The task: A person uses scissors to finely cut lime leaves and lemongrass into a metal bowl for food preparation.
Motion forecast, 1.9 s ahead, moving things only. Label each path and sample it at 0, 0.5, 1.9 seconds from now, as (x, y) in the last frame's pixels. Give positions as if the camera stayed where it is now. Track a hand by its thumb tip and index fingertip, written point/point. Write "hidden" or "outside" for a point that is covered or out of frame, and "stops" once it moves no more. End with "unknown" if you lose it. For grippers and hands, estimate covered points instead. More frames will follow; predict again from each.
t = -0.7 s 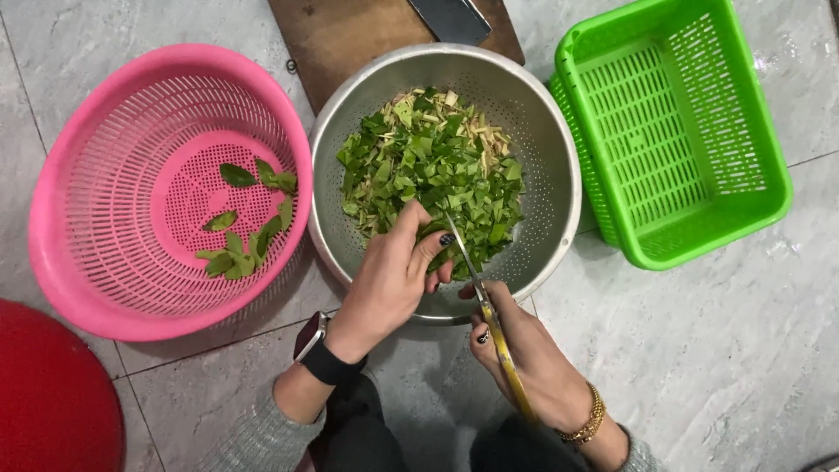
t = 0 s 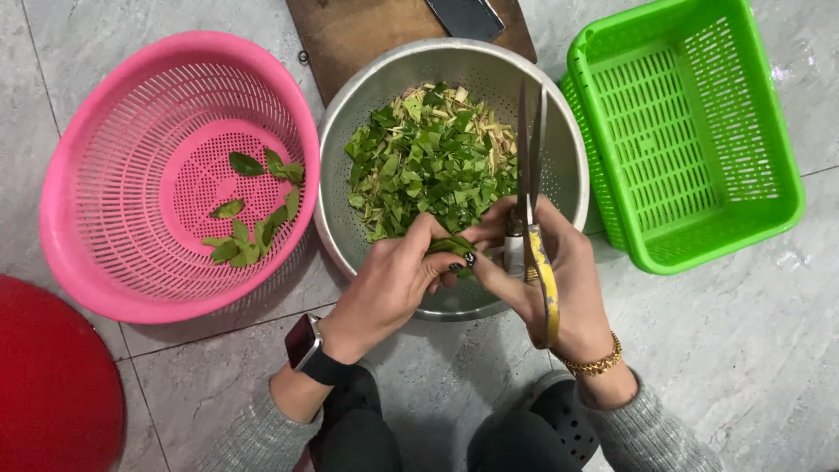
yellow-handled scissors: (532, 226) (517, 227) (539, 204)
left hand: (456, 261)/(449, 254) (443, 266)/(434, 264) (423, 232)/(427, 239)

